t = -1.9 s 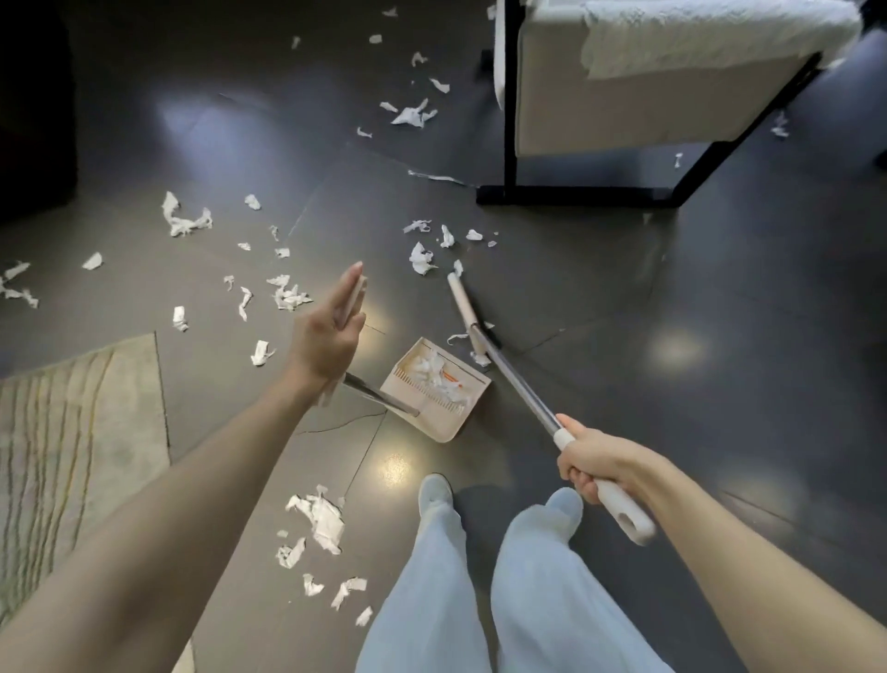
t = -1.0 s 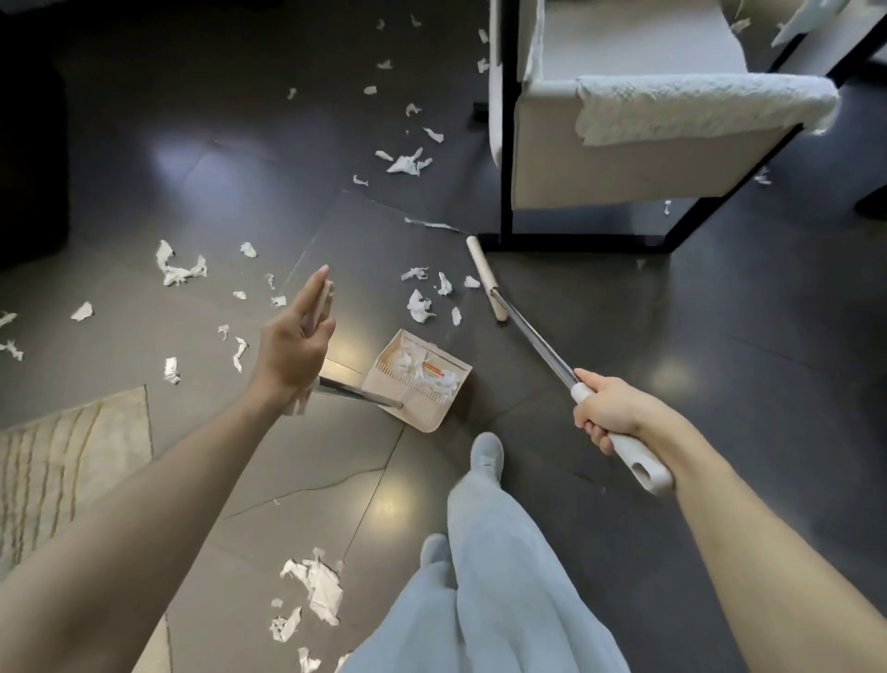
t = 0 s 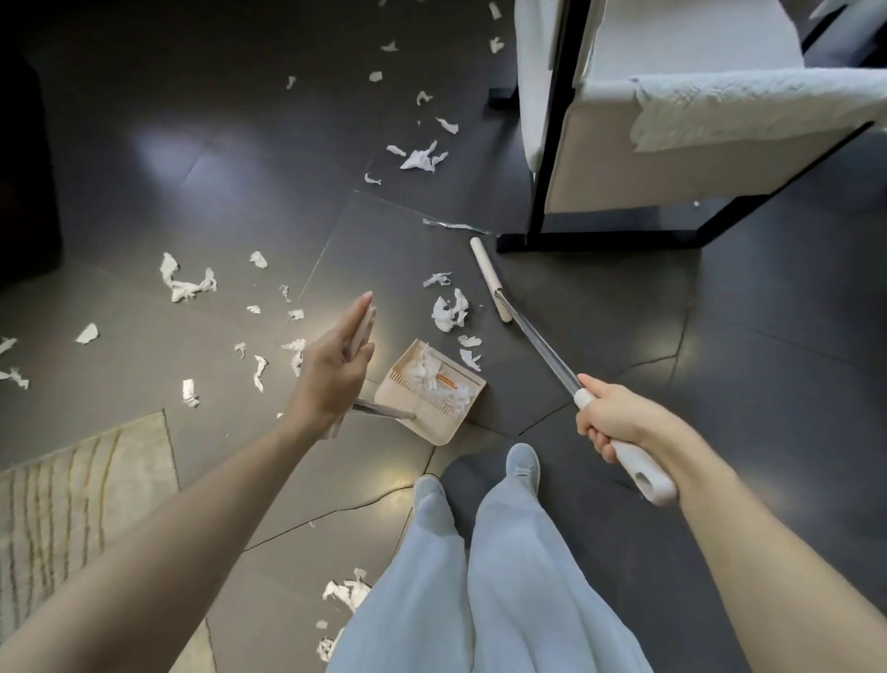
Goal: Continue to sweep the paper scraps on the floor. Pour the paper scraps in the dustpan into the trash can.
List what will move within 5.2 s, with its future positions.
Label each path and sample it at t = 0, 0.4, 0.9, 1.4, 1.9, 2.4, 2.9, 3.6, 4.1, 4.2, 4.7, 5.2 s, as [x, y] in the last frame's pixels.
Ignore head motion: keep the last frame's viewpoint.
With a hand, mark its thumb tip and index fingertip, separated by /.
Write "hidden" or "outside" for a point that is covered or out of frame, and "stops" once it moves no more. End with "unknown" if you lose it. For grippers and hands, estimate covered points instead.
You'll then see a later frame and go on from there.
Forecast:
broom with metal shaft and white grip: [549, 357] [502, 399] [520, 301] [494, 286] [422, 98] outside outside outside outside outside outside outside
beige long-handled dustpan: [427, 394] [421, 386] [410, 357] [428, 283] [351, 140] outside outside outside outside outside outside outside
bunch of white paper scraps: [439, 380] [436, 367] [425, 344] [424, 296] [361, 182] [212, 6] outside outside outside outside outside outside
left hand: [369, 347]/[367, 294] [383, 322]/[381, 268] [347, 305]/[334, 251] [363, 236]/[346, 187] [250, 125]/[210, 68] outside outside outside outside outside outside outside
right hand: [586, 424]/[576, 375] [537, 465]/[528, 417] [559, 356]/[546, 312] [555, 317]/[521, 294] [471, 130]/[454, 104] outside outside outside outside outside outside outside

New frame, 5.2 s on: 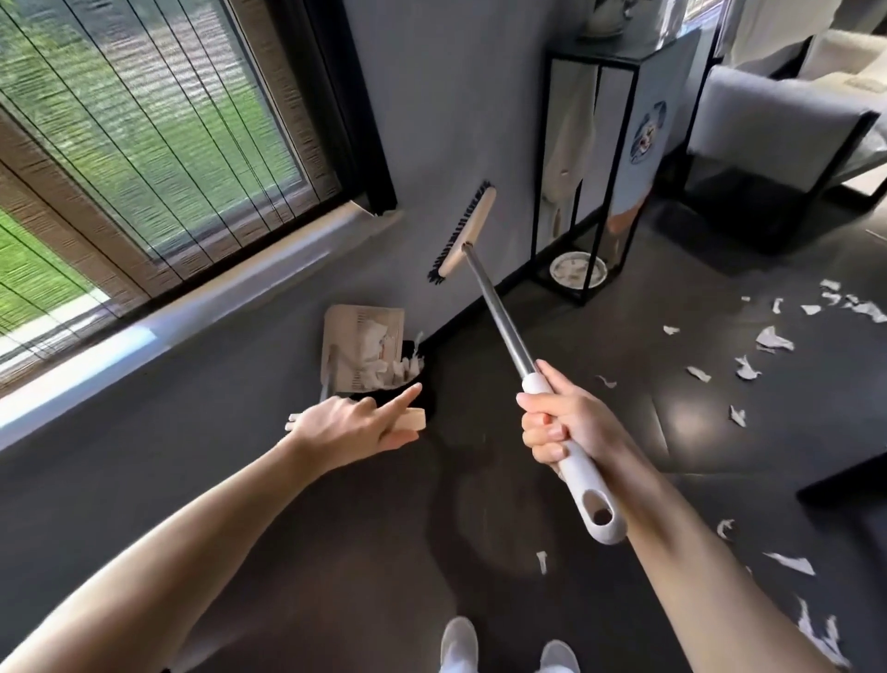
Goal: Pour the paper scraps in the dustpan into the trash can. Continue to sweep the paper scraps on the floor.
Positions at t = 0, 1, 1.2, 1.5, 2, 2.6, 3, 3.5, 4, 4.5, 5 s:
broom with metal shaft and white grip: [516, 347] [550, 389] [561, 393] [560, 394] [574, 413] outside outside hidden hidden hidden hidden
beige long-handled dustpan: [359, 351] [388, 315] [398, 352] [415, 347] [426, 405] outside outside hidden hidden hidden hidden
bunch of white paper scraps: [384, 361] [399, 357] [401, 375] [401, 375] [401, 375] [401, 375] hidden hidden hidden hidden hidden
left hand: [402, 448]/[424, 371] [463, 462]/[452, 435] [471, 489]/[487, 442] [479, 446]/[487, 385] [412, 294]/[353, 209] [743, 649]/[765, 575] outside unknown
right hand: [511, 398]/[522, 352] [557, 435]/[554, 399] [571, 446]/[565, 403] [569, 444]/[566, 406] [584, 474]/[581, 426] outside outside unknown

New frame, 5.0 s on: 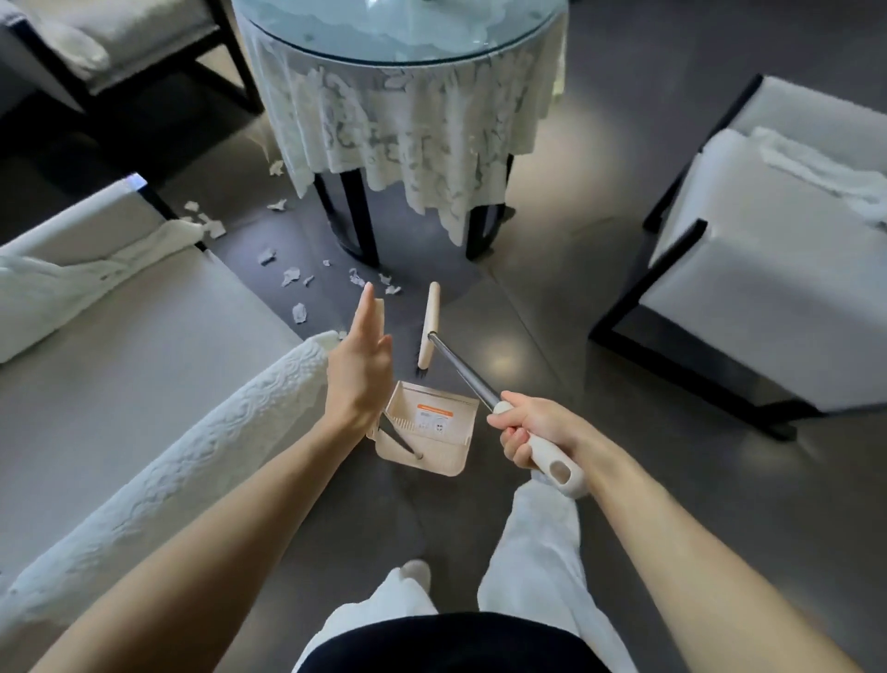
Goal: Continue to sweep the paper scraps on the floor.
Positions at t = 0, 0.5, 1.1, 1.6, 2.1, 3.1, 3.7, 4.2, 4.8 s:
broom with metal shaft and white grip: [475, 383] [480, 222] [434, 143] [474, 171] [479, 140] [460, 173] [487, 204] [422, 238] [486, 226]
beige long-handled dustpan: [424, 430] [461, 267] [439, 179] [457, 170] [476, 184] [476, 217] [487, 242] [487, 275] [496, 281]
left hand: [384, 336]/[365, 282] [395, 231]/[355, 199] [395, 173]/[355, 150] [425, 183]/[383, 164] [430, 201]/[393, 185] [444, 248]/[404, 240] [443, 266]/[401, 257] [459, 322]/[417, 317] [460, 318]/[418, 318]
right hand: [493, 422]/[502, 390] [505, 228]/[490, 223] [470, 144]/[447, 143] [518, 160]/[489, 170] [537, 117]/[498, 133] [507, 147]/[470, 166] [534, 178]/[497, 198] [462, 219]/[433, 238] [520, 192]/[488, 216]

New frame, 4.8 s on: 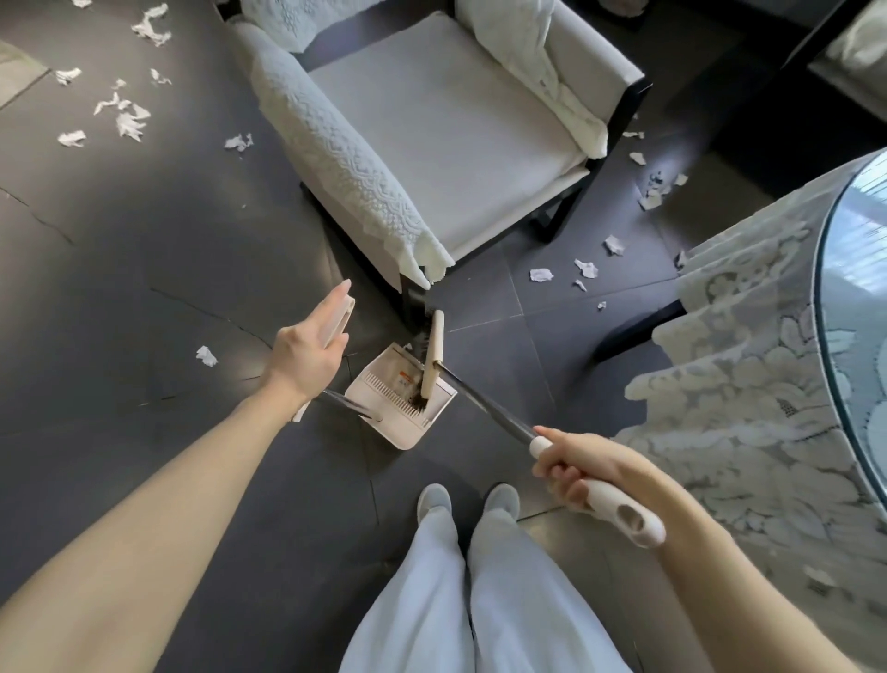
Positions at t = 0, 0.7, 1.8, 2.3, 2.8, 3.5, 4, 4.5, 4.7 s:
broom with metal shaft and white grip: [499, 413] [447, 442] [272, 463] [299, 504] [206, 541] [30, 449] outside outside outside
beige long-handled dustpan: [398, 398] [330, 448] [172, 453] [163, 488] [151, 505] outside outside outside outside
left hand: [342, 332]/[341, 277] [246, 390]/[247, 334] [131, 384]/[134, 326] [125, 409]/[133, 352] [100, 423]/[100, 364] outside outside outside outside
right hand: [540, 472]/[524, 426] [458, 518]/[467, 463] [278, 498]/[259, 521] [296, 582]/[313, 538] [195, 649]/[236, 562] [25, 520]/[73, 452] outside outside outside

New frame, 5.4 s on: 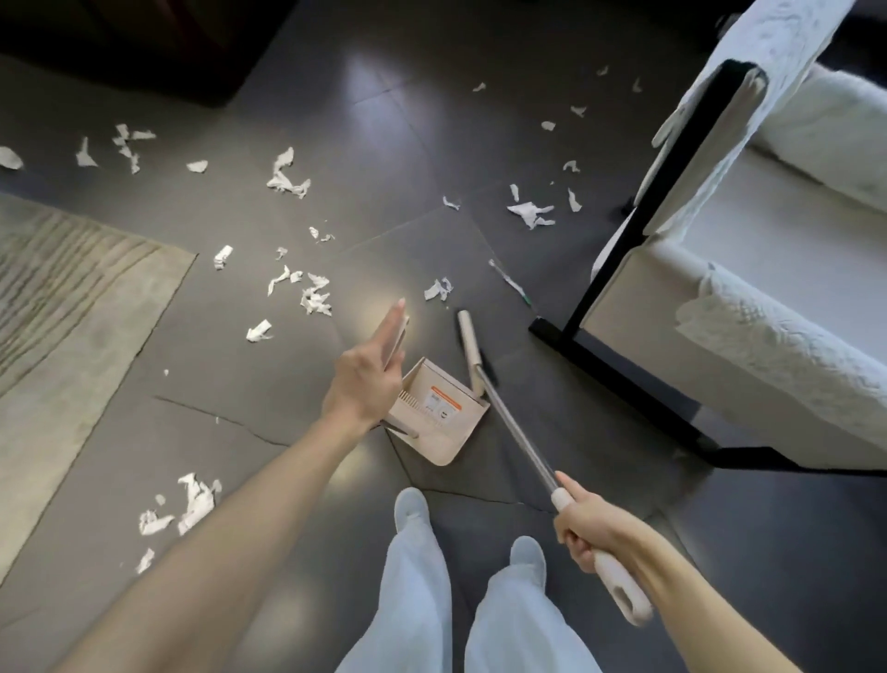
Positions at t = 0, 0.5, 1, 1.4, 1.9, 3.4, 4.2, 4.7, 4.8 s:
broom with metal shaft and white grip: [524, 443] [515, 336] [532, 255] [452, 269] [439, 228] [469, 68] outside [584, 29] [588, 30]
beige long-handled dustpan: [435, 412] [394, 338] [387, 235] [363, 207] [331, 188] outside outside outside outside
thin white and green wrapper strip: [511, 283] [511, 283] [511, 283] [450, 303] [406, 315] [409, 209] [442, 180] [499, 174] [505, 175]
large crumpled white paper scrap: [529, 214] [529, 214] [529, 214] [529, 214] [529, 214] [470, 29] outside outside outside
left hand: [397, 350]/[395, 294] [349, 285]/[353, 231] [322, 189]/[329, 125] [327, 156]/[337, 100] [319, 141]/[332, 86] outside outside outside outside
right hand: [567, 534]/[547, 475] [561, 419]/[553, 368] [553, 306]/[548, 305] [469, 312]/[477, 290] [451, 283]/[466, 257] [459, 90]/[476, 94] [424, 12]/[459, 19] [557, 45]/[561, 57] [561, 44]/[568, 60]

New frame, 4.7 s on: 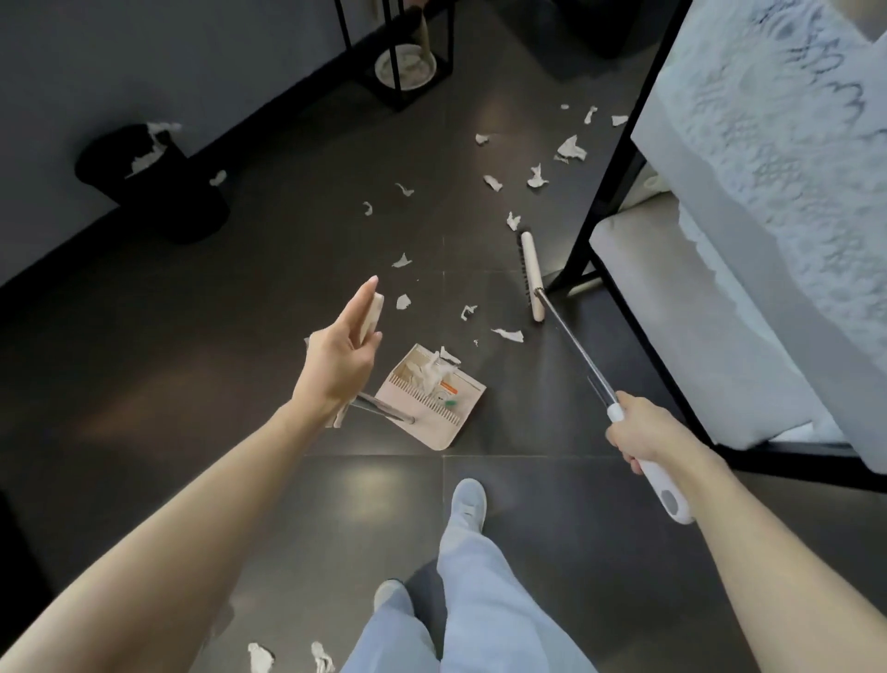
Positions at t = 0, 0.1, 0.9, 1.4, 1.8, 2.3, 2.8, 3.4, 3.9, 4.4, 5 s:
broom with metal shaft and white grip: [590, 368] [572, 350] [580, 376] [512, 412] [400, 334] [254, 350] [198, 316] [356, 213] [319, 230] [326, 130] [314, 92]
beige long-handled dustpan: [428, 398] [440, 378] [436, 370] [401, 398] [251, 405] [62, 382] [58, 332] [182, 179] [225, 153] [184, 104] [239, 32]
thin white and green wrapper strip: [449, 402] [459, 384] [456, 384] [427, 404] [300, 407] [136, 390] [176, 304] [222, 207] [258, 182] [221, 141] [272, 76]
large crumpled white paper scrap: [432, 375] [438, 367] [430, 367] [413, 377] [323, 381] [214, 383] [254, 322] [297, 255] [298, 236] [300, 217] hidden
left hand: [373, 333]/[369, 276] [384, 308]/[379, 253] [386, 312]/[392, 259] [362, 333]/[363, 275] [155, 364]/[131, 304] outside outside [151, 136]/[147, 86] [207, 97]/[213, 52] [143, 59]/[143, 12] outside
right hand: [627, 435]/[614, 420] [607, 416]/[596, 397] [631, 451]/[615, 397] [569, 491]/[552, 436] [430, 391]/[428, 363] [275, 394]/[285, 356] [230, 352]/[239, 320] [361, 253]/[379, 238] [334, 272]/[348, 252] [327, 173]/[347, 157] [332, 112]/[340, 108]

